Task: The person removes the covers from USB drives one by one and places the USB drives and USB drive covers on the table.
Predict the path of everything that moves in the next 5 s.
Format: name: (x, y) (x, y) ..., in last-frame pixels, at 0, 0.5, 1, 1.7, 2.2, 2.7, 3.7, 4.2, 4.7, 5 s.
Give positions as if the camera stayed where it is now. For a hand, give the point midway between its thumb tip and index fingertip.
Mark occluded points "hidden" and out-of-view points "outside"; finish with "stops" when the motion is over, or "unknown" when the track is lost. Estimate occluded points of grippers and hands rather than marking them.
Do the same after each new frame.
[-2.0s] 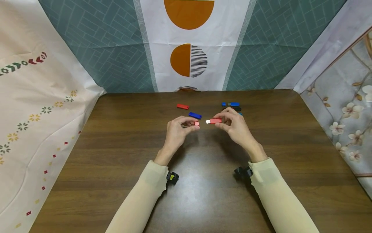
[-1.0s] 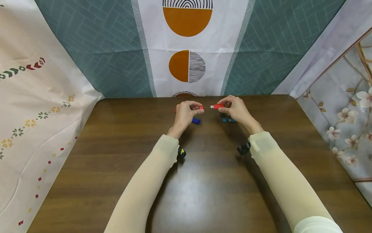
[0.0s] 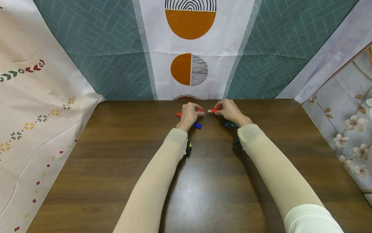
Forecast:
left hand: (202, 111) (202, 113) (203, 112) (202, 112) (202, 108) (200, 113) (189, 124) (186, 126) (182, 127) (179, 130)
right hand: (213, 112) (212, 113) (212, 114) (212, 113) (212, 108) (213, 113) (206, 126) (202, 127) (193, 130) (189, 131)

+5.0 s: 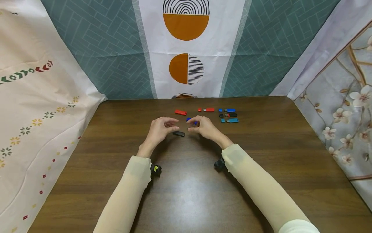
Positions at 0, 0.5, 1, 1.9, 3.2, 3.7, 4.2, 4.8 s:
black USB drive: (180, 134) (180, 134) (179, 133) (179, 133) (201, 127) stops
black USB cap: (175, 133) (175, 133) (175, 133) (175, 133) (196, 127) stops
left hand: (177, 125) (173, 128) (173, 129) (174, 130) (193, 126) (197, 126) stops
right hand: (186, 126) (181, 130) (178, 132) (177, 134) (198, 128) (201, 128) stops

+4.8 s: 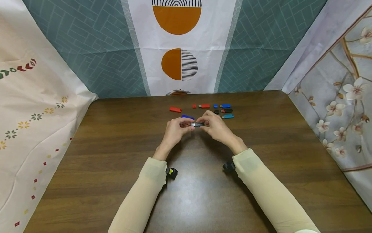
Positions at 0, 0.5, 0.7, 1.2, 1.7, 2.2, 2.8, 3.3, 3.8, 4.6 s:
black USB drive: (198, 124) (199, 124) (199, 124) (199, 124) (200, 123) (204, 121) (204, 118) (208, 111) (207, 109) (206, 109)
black USB cap: (193, 124) (193, 124) (193, 124) (194, 124) (193, 124) (190, 122) (191, 118) (193, 112) stops
left hand: (193, 124) (193, 124) (193, 124) (193, 124) (193, 124) (190, 123) (192, 119) (193, 112) stops
right hand: (196, 126) (197, 125) (197, 125) (198, 125) (199, 125) (202, 123) (203, 119) (207, 112) stops

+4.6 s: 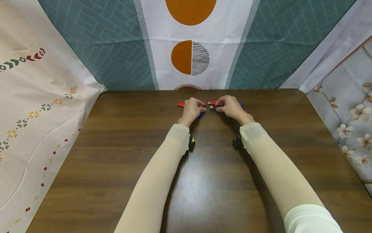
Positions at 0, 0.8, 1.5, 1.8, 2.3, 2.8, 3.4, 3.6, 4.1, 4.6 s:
left hand: (205, 107) (205, 108) (203, 105) (200, 106) (197, 109) (194, 109) (192, 109) stops
right hand: (215, 108) (214, 109) (215, 105) (215, 106) (215, 111) (212, 111) (207, 111) (205, 111) (199, 113) (196, 114)

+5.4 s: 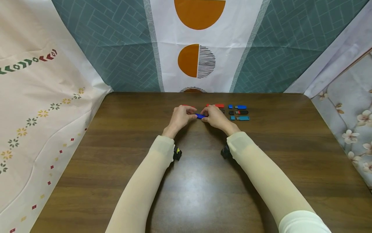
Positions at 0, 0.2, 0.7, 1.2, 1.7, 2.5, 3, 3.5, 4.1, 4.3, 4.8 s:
dark blue USB drive: (202, 116) (202, 116) (206, 116) (212, 120) (217, 126) stops
dark blue USB cap: (198, 116) (198, 115) (201, 114) (207, 119) (211, 125) (211, 130) (210, 130) stops
left hand: (196, 113) (196, 112) (198, 113) (203, 118) (208, 125) (211, 130) (209, 131) (209, 129) stops
right hand: (199, 118) (200, 117) (204, 117) (211, 121) (214, 127) stops

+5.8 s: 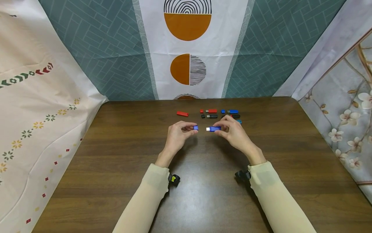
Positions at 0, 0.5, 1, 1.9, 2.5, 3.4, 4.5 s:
dark blue USB drive: (214, 129) (215, 127) (217, 121) (213, 120) stops
dark blue USB cap: (196, 128) (197, 127) (202, 121) stops
left hand: (195, 129) (197, 127) (201, 123) (203, 122) (204, 122) (204, 121) (194, 120)
right hand: (212, 130) (213, 128) (216, 121) (212, 120) (212, 122) (211, 120) (203, 115)

